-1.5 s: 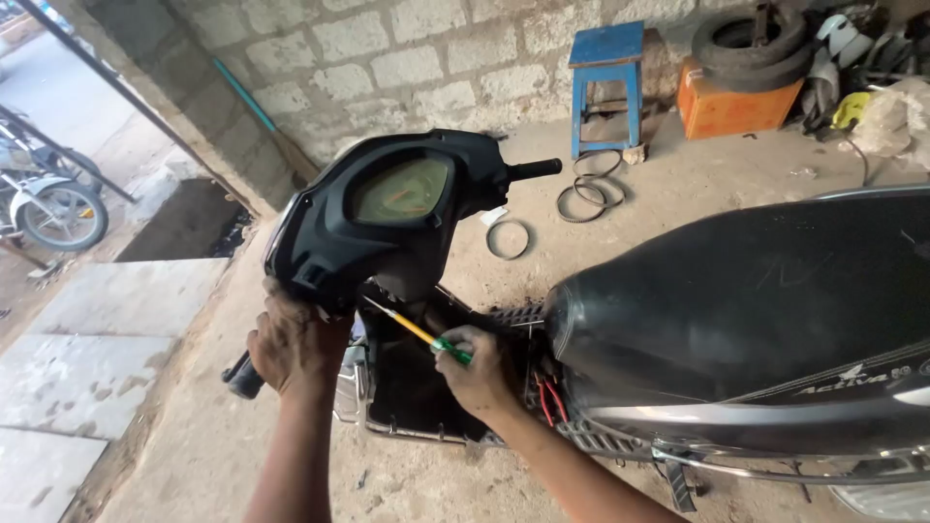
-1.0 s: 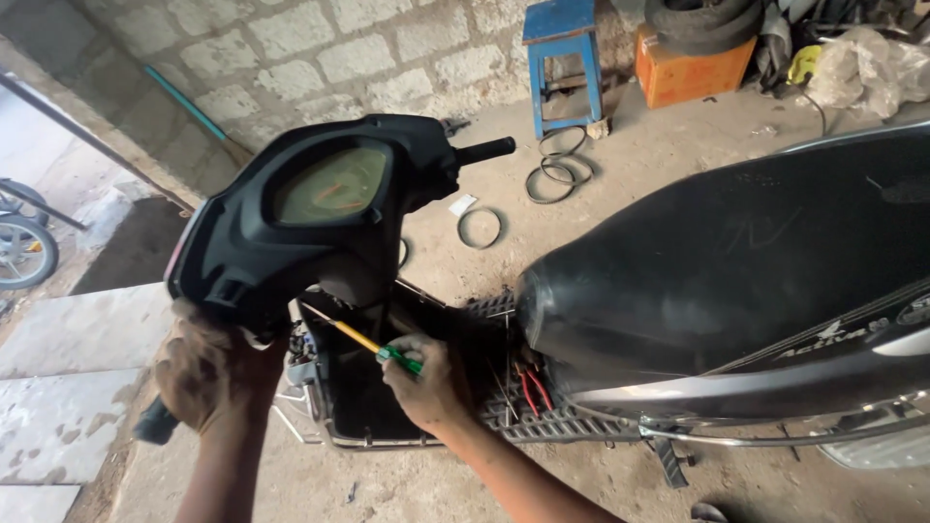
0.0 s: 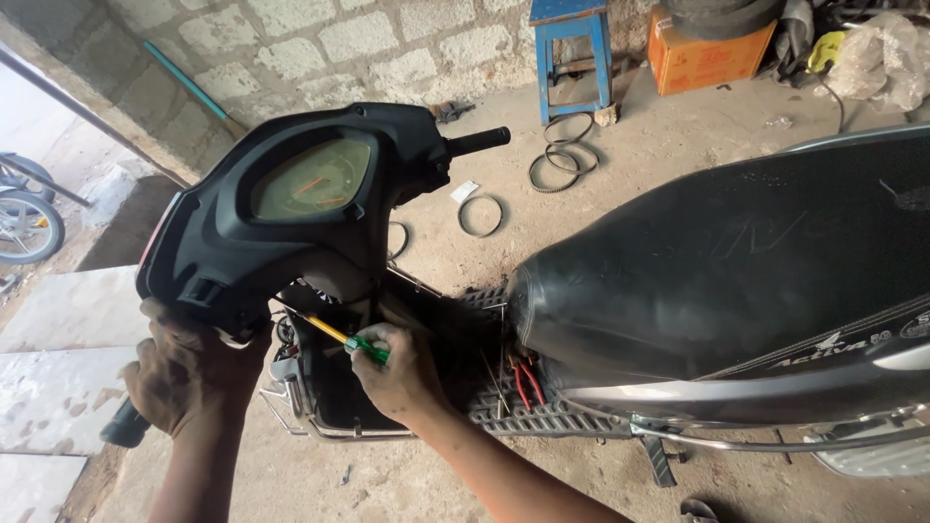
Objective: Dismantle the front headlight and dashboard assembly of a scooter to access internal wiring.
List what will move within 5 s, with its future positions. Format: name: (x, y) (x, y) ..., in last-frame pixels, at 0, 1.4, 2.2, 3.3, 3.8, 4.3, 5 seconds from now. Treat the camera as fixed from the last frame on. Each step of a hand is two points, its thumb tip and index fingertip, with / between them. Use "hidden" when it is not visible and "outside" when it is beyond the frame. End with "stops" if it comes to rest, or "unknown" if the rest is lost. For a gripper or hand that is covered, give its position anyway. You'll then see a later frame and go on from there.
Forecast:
green and yellow screwdriver: (339, 334) (344, 335) (346, 333) (363, 327) (370, 326) (379, 320) (390, 315)
left hand: (271, 322)/(145, 301) (270, 322)/(146, 302) (288, 346)/(251, 350) (292, 307)/(294, 297) (302, 308)/(308, 306) (312, 314)/(311, 308) (299, 315)/(311, 305)
right hand: (353, 353)/(358, 346) (362, 346)/(361, 352) (356, 332)/(362, 345) (335, 323)/(346, 323) (320, 318)/(337, 317) (328, 314)/(338, 316) (363, 328)/(368, 301)

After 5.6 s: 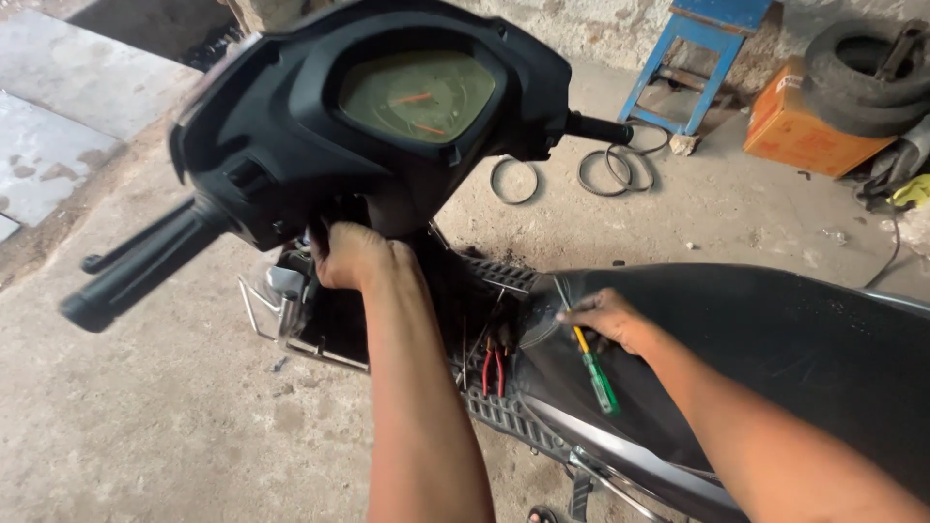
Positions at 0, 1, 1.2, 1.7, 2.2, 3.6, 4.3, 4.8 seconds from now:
left hand: (343, 218)/(318, 203) (357, 218)/(352, 219) (359, 223)/(335, 226) (298, 247)/(287, 221) (310, 222)/(287, 213) (340, 243)/(292, 227) (550, 439)/(550, 426) (549, 291)/(536, 304)

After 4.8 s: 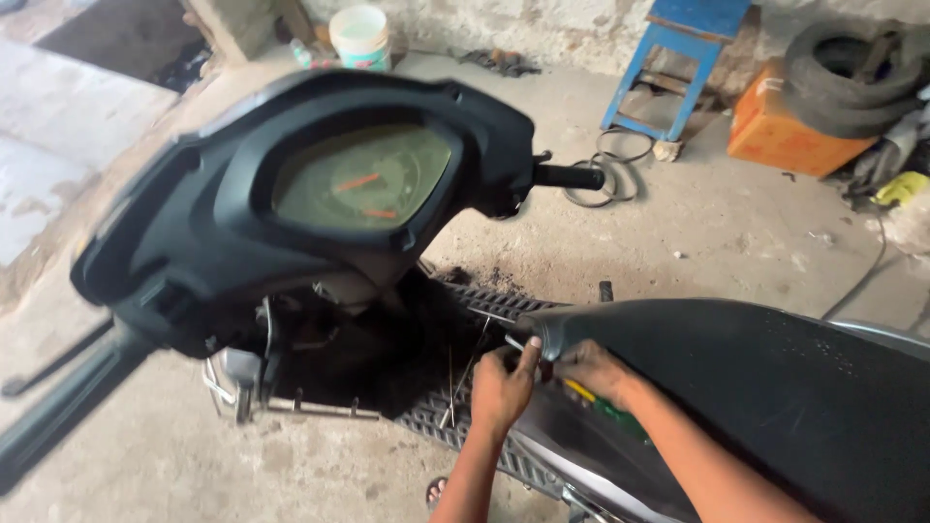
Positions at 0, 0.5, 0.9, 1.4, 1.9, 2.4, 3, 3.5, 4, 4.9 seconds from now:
green and yellow screwdriver: (581, 391) (561, 276) (543, 221) (519, 202) (506, 188) (513, 158) (519, 161) (519, 170) (518, 150) (524, 156)
left hand: (532, 341)/(521, 352) (538, 201)/(503, 232) (452, 117)/(436, 97) (437, 115)/(445, 109) (443, 105)/(429, 87) (443, 99)/(449, 88) (450, 98)/(452, 86) (453, 106)/(451, 89) (456, 100)/(444, 80) (456, 98)/(451, 86)
right hand: (549, 364)/(553, 381) (572, 311)/(564, 306) (550, 243)/(550, 245) (530, 229)/(531, 230) (515, 214)/(510, 217) (517, 184)/(532, 170) (551, 172)/(541, 180) (533, 193)/(532, 196) (525, 180)/(539, 160) (538, 182)/(546, 169)

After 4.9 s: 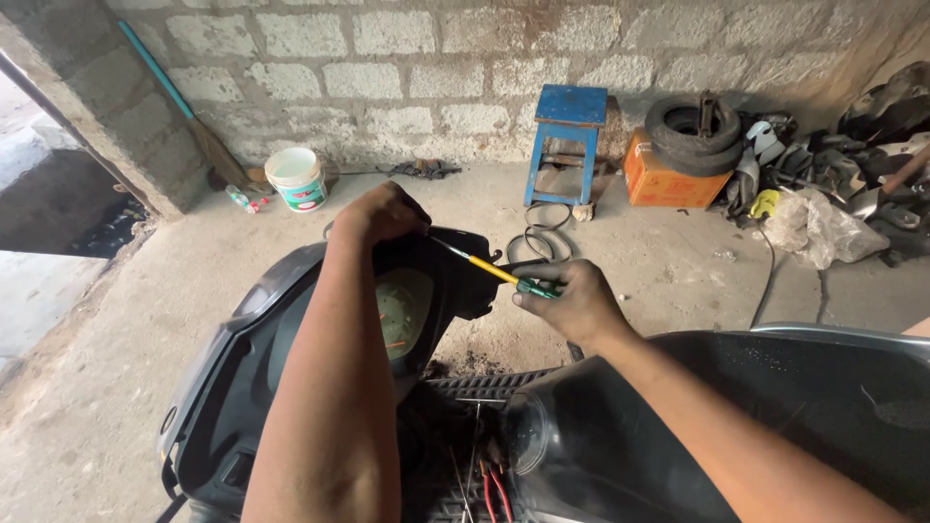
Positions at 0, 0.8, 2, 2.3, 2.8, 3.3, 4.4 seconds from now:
green and yellow screwdriver: (498, 272) (499, 272) (497, 261) (511, 266) (521, 264) (604, 370) (612, 413)
left hand: (422, 229)/(413, 218) (425, 227)/(423, 217) (429, 230)/(422, 219) (428, 223)/(420, 209) (428, 232)/(435, 222) (450, 220)/(448, 209) (466, 487)/(453, 467)
right hand: (516, 292)/(518, 277) (514, 284)/(521, 298) (502, 270)/(513, 266) (494, 272)/(504, 260) (501, 269)/(504, 257) (593, 370)/(601, 364) (603, 419)/(613, 413)

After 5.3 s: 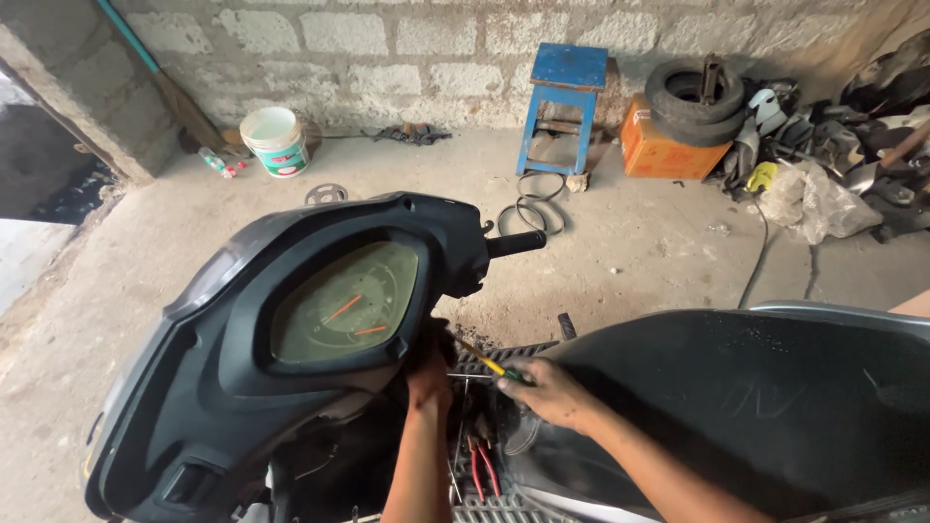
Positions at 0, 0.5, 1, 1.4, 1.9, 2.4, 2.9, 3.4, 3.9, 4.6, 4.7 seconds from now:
green and yellow screwdriver: (491, 365) (484, 342) (486, 341) (492, 341) (498, 347) (502, 346) (499, 343) (495, 344) (493, 338) (502, 341) (503, 340)
left hand: (431, 326)/(444, 326) (401, 316)/(416, 293) (414, 308)/(422, 293) (416, 301)/(421, 289) (426, 306)/(427, 294) (427, 307)/(424, 291) (427, 305)/(424, 293) (423, 309)/(422, 294) (417, 310)/(418, 295) (438, 313)/(428, 297) (441, 312)/(431, 298)
right hand: (498, 386)/(500, 374) (490, 363)/(488, 348) (491, 359)/(496, 353) (508, 360)/(505, 355) (513, 367)/(509, 357) (517, 364)/(510, 354) (514, 364)/(508, 354) (511, 363)/(503, 356) (508, 363)/(506, 339) (526, 354)/(509, 347) (525, 352)/(510, 346)

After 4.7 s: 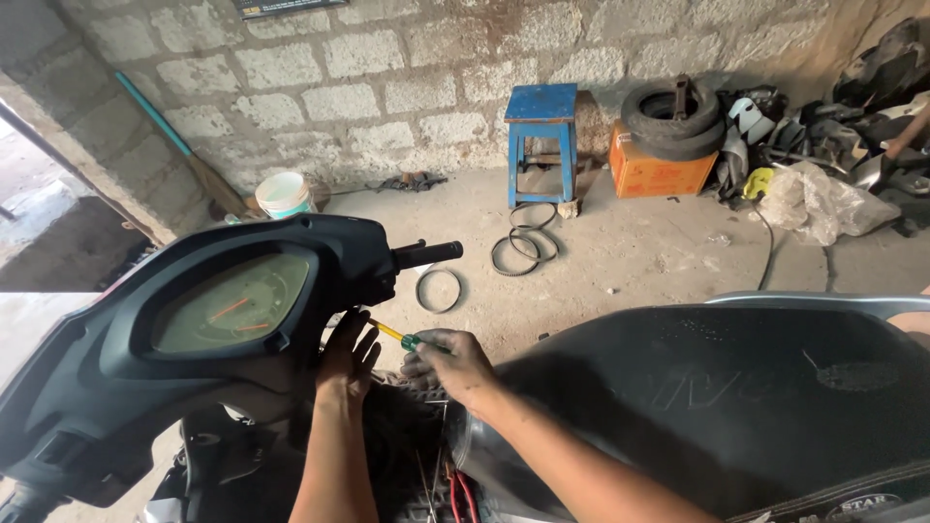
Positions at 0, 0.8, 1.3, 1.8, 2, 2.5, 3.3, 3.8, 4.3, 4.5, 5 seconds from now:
green and yellow screwdriver: (398, 336) (406, 334) (407, 331) (403, 336) (406, 337) (403, 341) (407, 347) (407, 350) (405, 357) (406, 354) (416, 358)
left hand: (360, 318)/(358, 308) (367, 319)/(364, 308) (368, 317)/(366, 306) (366, 316)/(365, 306) (360, 317)/(364, 306) (363, 320)/(367, 309) (377, 323)/(384, 316) (381, 333)/(391, 326) (381, 335)/(392, 326) (386, 327)/(395, 332) (374, 328)/(378, 323)
right hand: (418, 345)/(410, 342) (423, 345)/(414, 340) (424, 342)/(415, 338) (429, 340)/(415, 349) (420, 351)/(415, 342) (427, 342)/(410, 360) (436, 354)/(413, 364) (428, 346)/(418, 357) (414, 345)/(412, 365) (408, 350)/(404, 365) (408, 359)/(418, 362)

